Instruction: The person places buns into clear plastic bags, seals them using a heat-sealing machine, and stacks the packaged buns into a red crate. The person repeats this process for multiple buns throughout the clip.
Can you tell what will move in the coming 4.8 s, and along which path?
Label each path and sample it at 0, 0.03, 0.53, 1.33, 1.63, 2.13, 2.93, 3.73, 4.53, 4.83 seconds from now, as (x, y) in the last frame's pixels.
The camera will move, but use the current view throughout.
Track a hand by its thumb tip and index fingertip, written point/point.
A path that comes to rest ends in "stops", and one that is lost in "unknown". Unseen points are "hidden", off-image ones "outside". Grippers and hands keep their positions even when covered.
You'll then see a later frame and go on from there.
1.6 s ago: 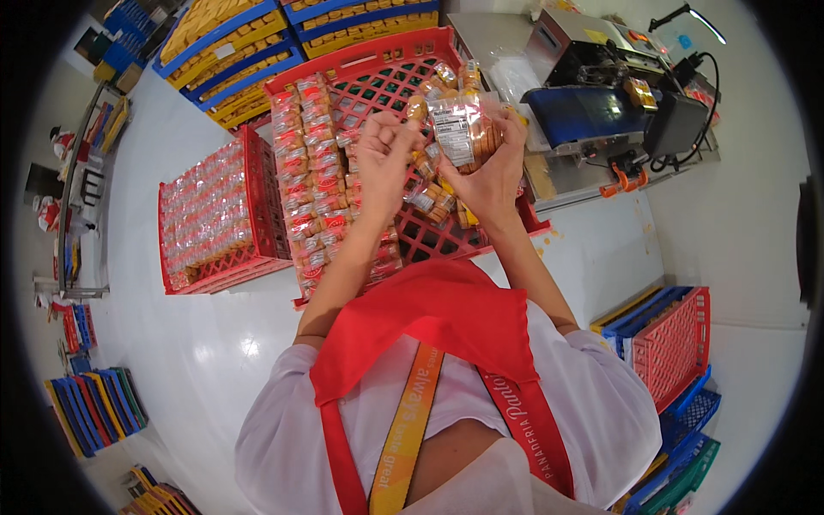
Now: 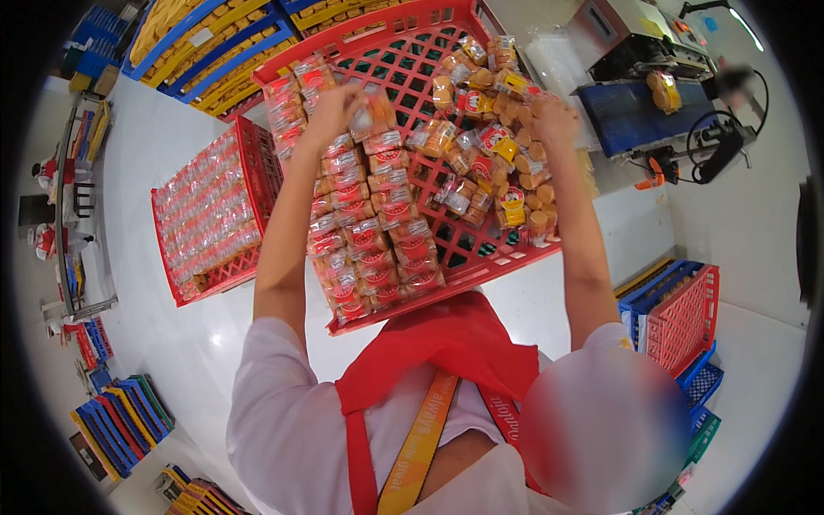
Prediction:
clear bag of buns: (371, 113) (367, 105) (366, 127) stops
clear bag of buns: (515, 85) (515, 85) (474, 47) (357, 119) (361, 122) (364, 116) stops
clear bag of buns: (443, 93) (443, 93) (443, 93) (443, 93) (438, 87) (402, 79) (356, 93) (359, 103) stops
clear bag of buns: hidden hidden hidden (513, 85) (513, 85) (514, 90) (423, 107) (351, 85) stops
clear bag of buns: hidden hidden hidden hidden hidden hidden hidden (468, 102) (382, 38) (350, 73)
left hand: (363, 103)/(361, 103) (361, 94)/(358, 94) (364, 118)/(360, 120) (381, 97)/(369, 111) (381, 103)/(367, 86) (404, 91)/(399, 68) (357, 84)/(352, 86) (357, 65)/(346, 69) (374, 75)/(348, 76) (363, 58)/(351, 61)
right hand: (531, 113)/(552, 103) (534, 114)/(554, 103) (476, 62)/(484, 47) (372, 119)/(378, 114) (426, 97)/(442, 74) (507, 92)/(516, 71) (414, 116)/(417, 82) (377, 82)/(381, 75) (394, 45)/(395, 31) (359, 72)/(354, 58)

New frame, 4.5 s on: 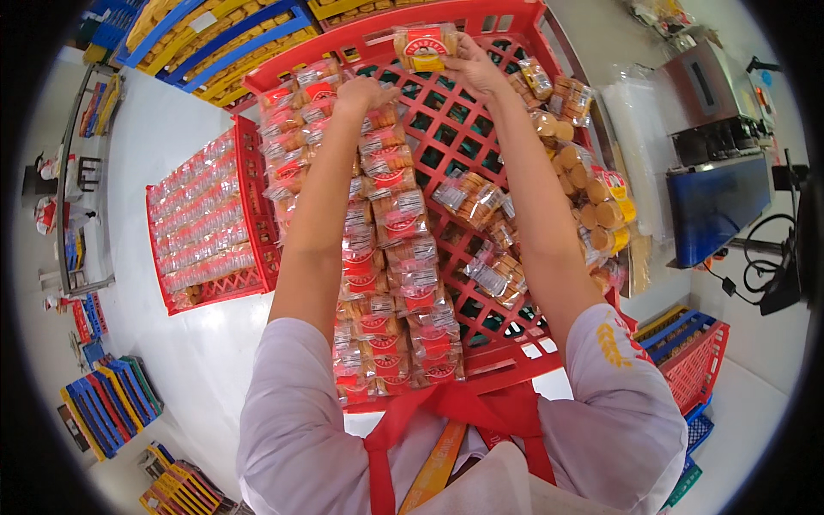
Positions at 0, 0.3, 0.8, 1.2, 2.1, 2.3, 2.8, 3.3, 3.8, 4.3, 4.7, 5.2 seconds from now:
clear bag of buns: (425, 48) (374, 89) (378, 88) (378, 88) hidden hidden hidden hidden hidden hidden hidden hidden
clear bag of buns: (536, 77) (536, 77) (541, 75) (410, 38) hidden hidden hidden hidden hidden hidden hidden hidden
clear bag of buns: (469, 197) (469, 197) (469, 197) (469, 197) (456, 205) (441, 245) (491, 273) (481, 329) (479, 330) (481, 342) stops
clear bag of buns: (497, 274) (497, 274) (497, 274) (497, 274) (497, 274) (487, 264) (501, 335) hidden hidden hidden (486, 358) (486, 358)
clear bag of buns: hidden hidden hidden hidden hidden hidden (550, 318) (563, 312) (564, 306) (523, 300) (479, 314) (482, 320)
clear bag of buns: hidden hidden hidden hidden hidden hidden hidden hidden (531, 246) (531, 246) (532, 248) (494, 276)
left hand: (405, 92)/(372, 86) (394, 71)/(377, 69) (407, 42)/(387, 40) (407, 37)/(397, 29) (461, 215)/(438, 172) (446, 263)/(416, 221) (494, 276)/(488, 248) (495, 341)/(497, 318) (495, 346)/(489, 320) (500, 354)/(493, 339) (501, 297)/(486, 291) (504, 270)/(494, 247)
right hand: (439, 57)/(441, 37) (386, 83)/(382, 64) (526, 75)/(535, 62) (466, 69)/(480, 45) (485, 198)/(485, 178) (480, 264)/(492, 242) (488, 349)/(498, 301) (557, 313)/(586, 279) (568, 300)/(570, 290) (540, 302)/(537, 285) (529, 250)/(536, 233) (495, 297)/(493, 290)

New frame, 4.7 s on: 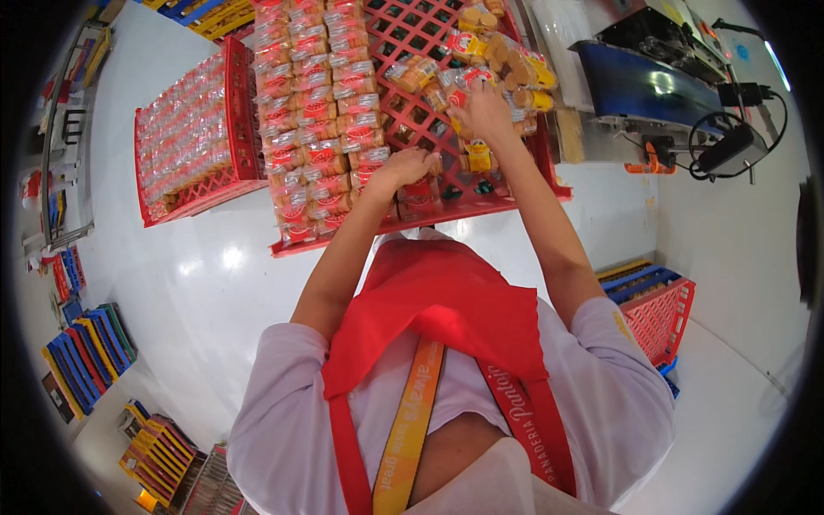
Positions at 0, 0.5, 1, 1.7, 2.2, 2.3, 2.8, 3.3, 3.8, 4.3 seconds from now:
clear bag of buns: (463, 109) (430, 133) (416, 144) stops
clear bag of buns: (478, 154) (478, 154) (470, 144) (411, 132) (406, 126) stops
clear bag of buns: (413, 73) (413, 73) (413, 73) (408, 75) (408, 85) (408, 83) (408, 112) (402, 109) stops
clear bag of buns: hidden (442, 91) (442, 91) (442, 91) (442, 91) (442, 91) (442, 91) (427, 90) (398, 99) (407, 95)
clear bag of buns: hidden (481, 86) (481, 86) (481, 86) (481, 86) (476, 96) (477, 103) (459, 87) (440, 71) hidden
left hand: (437, 155)/(427, 158) (439, 130)/(434, 117) (441, 132)/(410, 126) (432, 120)/(427, 116) (406, 79)/(391, 70) (407, 82)/(397, 70) (398, 129)/(402, 125) (414, 77)/(406, 74) (419, 87)/(403, 84) (431, 78)/(416, 74)
right hand: (462, 113)/(468, 101) (431, 154)/(430, 149) (452, 152)/(480, 121) (411, 99)/(429, 79) (425, 91)/(434, 70) (457, 89)/(459, 62) (468, 81)/(472, 78) (422, 98)/(419, 83) (434, 76)/(436, 64) (493, 66)/(522, 51)

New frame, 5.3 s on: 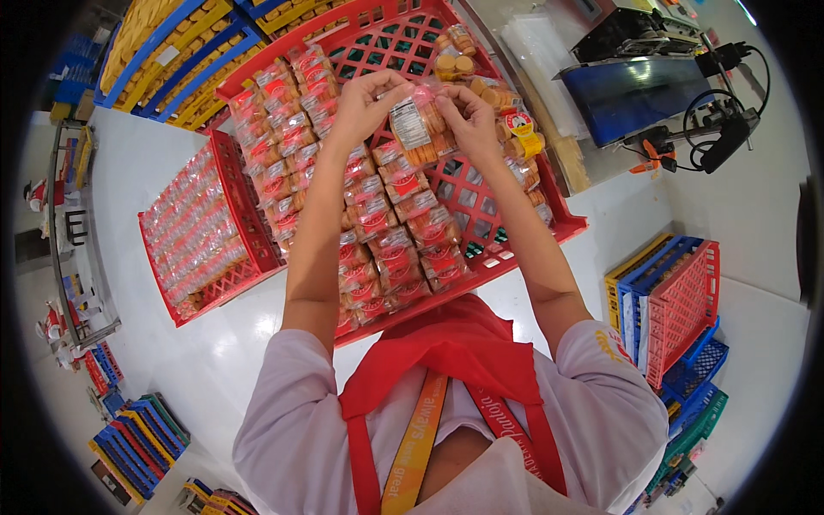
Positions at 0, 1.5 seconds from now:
clear bag of buns: (420, 126) (399, 157)
left hand: (410, 91)/(408, 95) (380, 129)/(382, 133)
right hand: (436, 102)/(438, 95) (415, 147)/(419, 134)

